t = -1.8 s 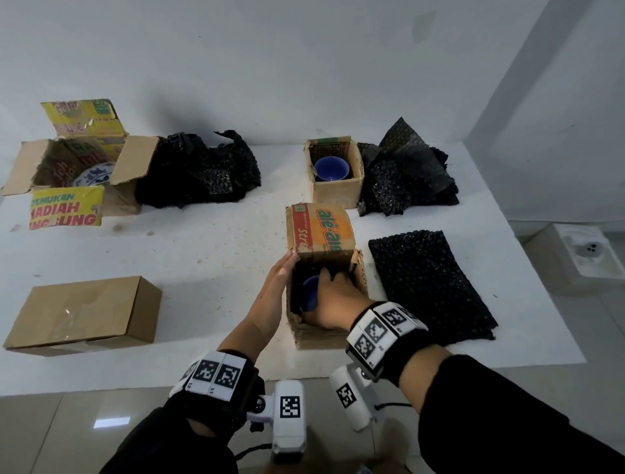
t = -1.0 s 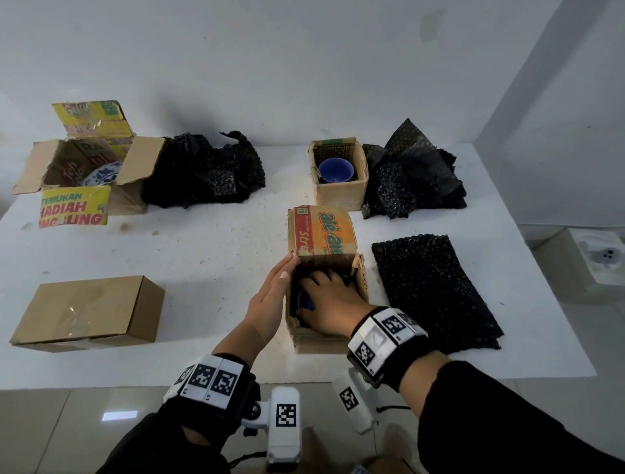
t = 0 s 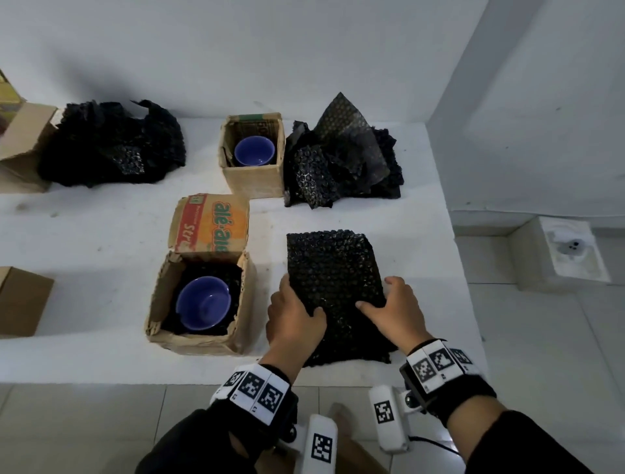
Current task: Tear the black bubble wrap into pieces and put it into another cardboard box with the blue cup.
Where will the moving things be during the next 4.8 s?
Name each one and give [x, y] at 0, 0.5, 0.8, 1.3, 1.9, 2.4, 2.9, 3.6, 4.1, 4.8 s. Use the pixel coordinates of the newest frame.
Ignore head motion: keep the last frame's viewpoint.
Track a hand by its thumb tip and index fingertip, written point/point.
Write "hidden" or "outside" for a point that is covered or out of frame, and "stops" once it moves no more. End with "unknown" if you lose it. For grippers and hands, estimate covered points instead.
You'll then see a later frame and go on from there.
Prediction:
flat black bubble wrap sheet: [337, 293] [345, 282] [282, 260] [201, 295] [197, 295] [203, 290] [202, 292] [192, 297] [190, 295] [202, 287]
left hand: [321, 305]/[286, 273] [318, 275]/[309, 265] [254, 246]/[227, 220] [178, 288]/[152, 247] [126, 270]/[155, 242] [123, 274]/[162, 251] [131, 266]/[161, 259] [139, 274]/[169, 252] [141, 270]/[168, 251] [132, 273]/[169, 249]
right hand: [357, 300]/[383, 280] [372, 276]/[375, 284] [325, 256]/[322, 261] [246, 285]/[257, 285] [167, 321]/[176, 269] [186, 314]/[189, 279] [192, 309]/[188, 278] [216, 316]/[192, 280] [202, 310]/[180, 278] [180, 301]/[220, 267]

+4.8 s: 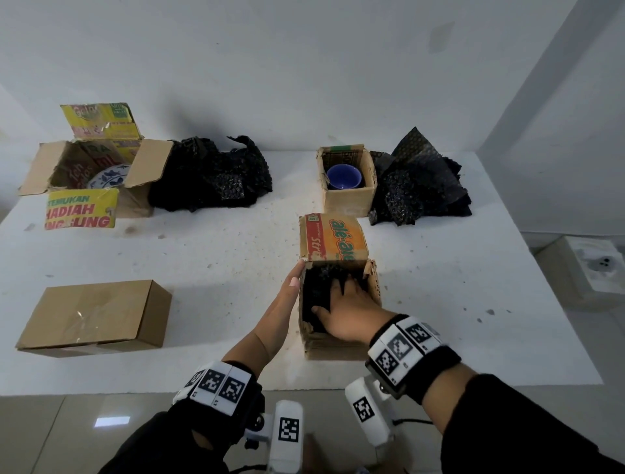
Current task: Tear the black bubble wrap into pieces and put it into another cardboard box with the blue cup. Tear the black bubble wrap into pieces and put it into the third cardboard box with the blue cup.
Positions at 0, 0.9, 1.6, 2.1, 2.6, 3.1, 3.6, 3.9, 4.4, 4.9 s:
cardboard box with orange printed flap: [338, 295] [338, 295] [338, 293] [339, 307] stops
left hand: [295, 277]/[305, 259] [295, 275]/[302, 259] [299, 251]/[299, 236] [310, 280]/[312, 270] [321, 318]/[309, 274] [322, 317]/[310, 272] [321, 318]/[310, 273] [337, 301]/[326, 241] [407, 203]/[416, 167] [400, 188]/[401, 189]
right hand: [314, 307]/[335, 277] [307, 319]/[303, 284] [367, 247]/[369, 234] [378, 289]/[360, 271] [324, 341]/[340, 292] [337, 369]/[339, 299] [333, 369]/[336, 302] [349, 332]/[342, 291] [415, 199]/[421, 184] [409, 204]/[410, 204]

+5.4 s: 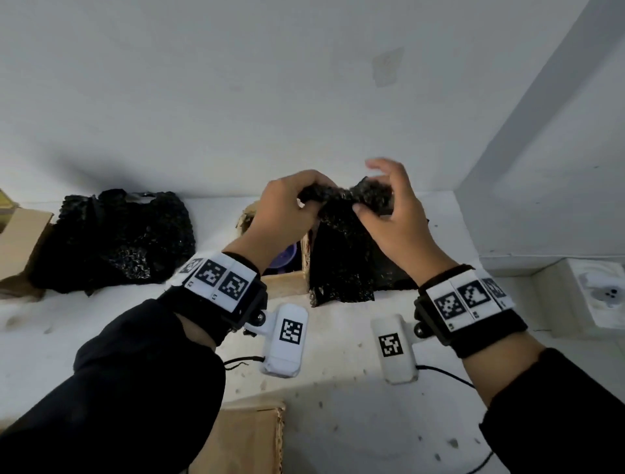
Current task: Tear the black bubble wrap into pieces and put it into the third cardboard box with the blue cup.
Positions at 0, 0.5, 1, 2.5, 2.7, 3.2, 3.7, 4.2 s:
small black bubble wrap piece: [342, 197] [258, 199] [263, 223] [261, 234] [263, 230] [265, 228] [265, 228] hidden
left hand: [315, 202]/[337, 191] [243, 196]/[228, 178] [230, 233]/[242, 218] [226, 233]/[244, 216] [225, 224]/[245, 212] [226, 234]/[244, 217] [227, 236]/[243, 218] [292, 241]/[282, 208]
right hand: [357, 205]/[363, 167] [286, 213]/[275, 196] [288, 239]/[281, 236] [261, 245]/[265, 226] [257, 246]/[265, 233] [251, 259]/[254, 232] [250, 250]/[253, 239] [335, 246]/[318, 208]

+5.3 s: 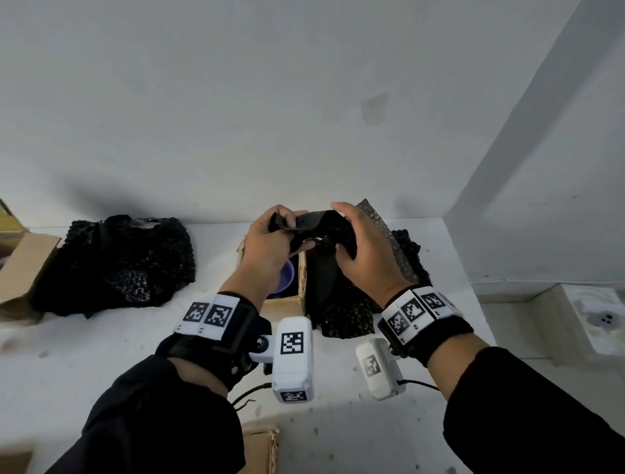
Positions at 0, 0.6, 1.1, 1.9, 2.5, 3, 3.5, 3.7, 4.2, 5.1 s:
crumpled black bubble wrap strip: [314, 227] [266, 284] [248, 280] [241, 279] [253, 278] [252, 294] [253, 295] [252, 295] [257, 295] [266, 295]
folded black bubble wrap piece: hidden hidden hidden hidden hidden hidden hidden hidden [328, 311] [351, 292]
left hand: [296, 239]/[294, 229] [248, 286]/[260, 277] [235, 276]/[244, 252] [215, 254]/[238, 244] [222, 258]/[242, 246] [227, 261]/[242, 247] [230, 265]/[243, 249] [231, 265]/[242, 249] [275, 263]/[273, 236] [345, 303]/[333, 271]
right hand: [340, 247]/[334, 207] [293, 269]/[279, 277] [258, 287]/[270, 288] [247, 292]/[245, 289] [245, 291]/[257, 296] [254, 281]/[272, 286] [252, 283]/[270, 285] [249, 281]/[267, 285] [325, 264]/[317, 263] [358, 283]/[354, 277]

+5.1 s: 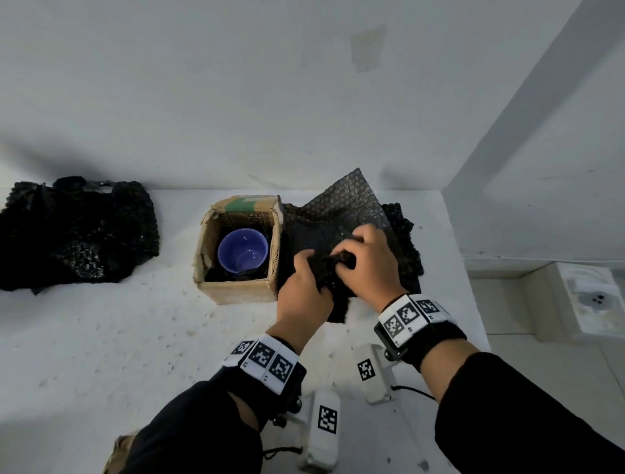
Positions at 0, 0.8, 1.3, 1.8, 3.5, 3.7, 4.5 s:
folded black bubble wrap piece: [330, 274] [233, 228] [216, 225] [223, 230] [228, 232] [226, 229] [231, 232]
left hand: [323, 285]/[310, 250] [204, 225]/[221, 210] [184, 224]/[200, 210] [185, 230]/[207, 223] [182, 239]/[208, 232] [182, 241]/[204, 231] [181, 243]/[201, 230]
right hand: [338, 264]/[335, 256] [277, 213]/[256, 209] [225, 249]/[243, 241] [219, 246]/[230, 233] [219, 258]/[228, 246] [208, 253]/[229, 252] [216, 256]/[233, 240]

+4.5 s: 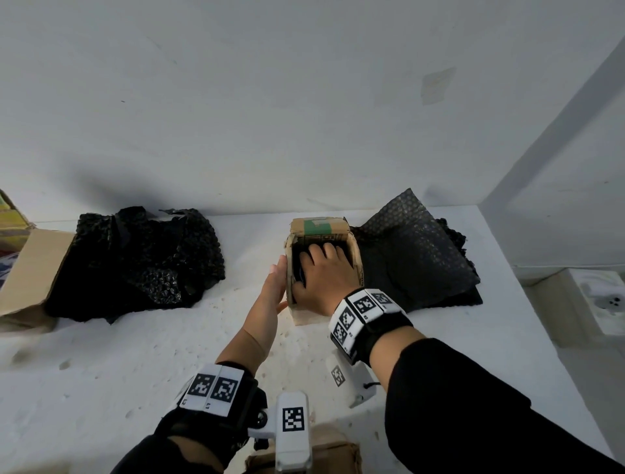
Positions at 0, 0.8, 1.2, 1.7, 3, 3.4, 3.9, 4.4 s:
folded black bubble wrap piece: [303, 252] [323, 251] [323, 251] [323, 251] hidden hidden hidden hidden
translucent grey-black bubble wrap piece: [412, 249] [412, 249] [412, 249] [401, 251] [379, 265] [339, 249] [328, 233] [343, 250]
left hand: [274, 264]/[287, 251] [338, 254]/[326, 225] [440, 288]/[436, 248] [441, 320]/[416, 266] [357, 258]/[367, 212] [316, 229]/[331, 225] [291, 258]/[305, 244] [286, 268]/[301, 247]
right hand: [294, 276]/[303, 260] [346, 260]/[334, 252] [450, 275]/[463, 240] [441, 279]/[446, 281] [396, 219]/[387, 200] [377, 233]/[354, 223] [344, 266]/[340, 253] [320, 288]/[336, 245]

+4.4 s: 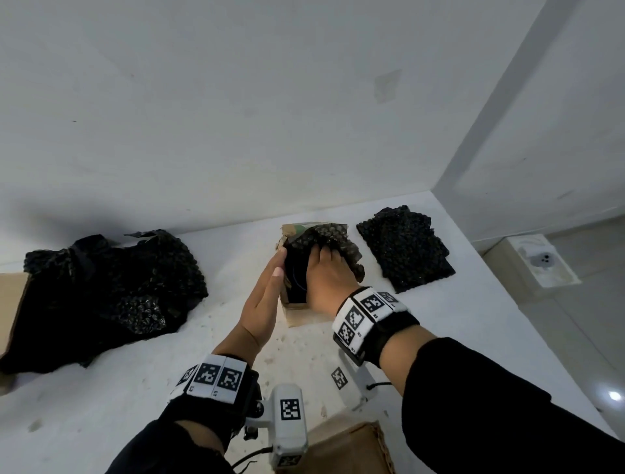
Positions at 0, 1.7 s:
translucent grey-black bubble wrap piece: [324, 246] [299, 252]
right hand: [310, 286]/[318, 242] [294, 262]/[305, 248]

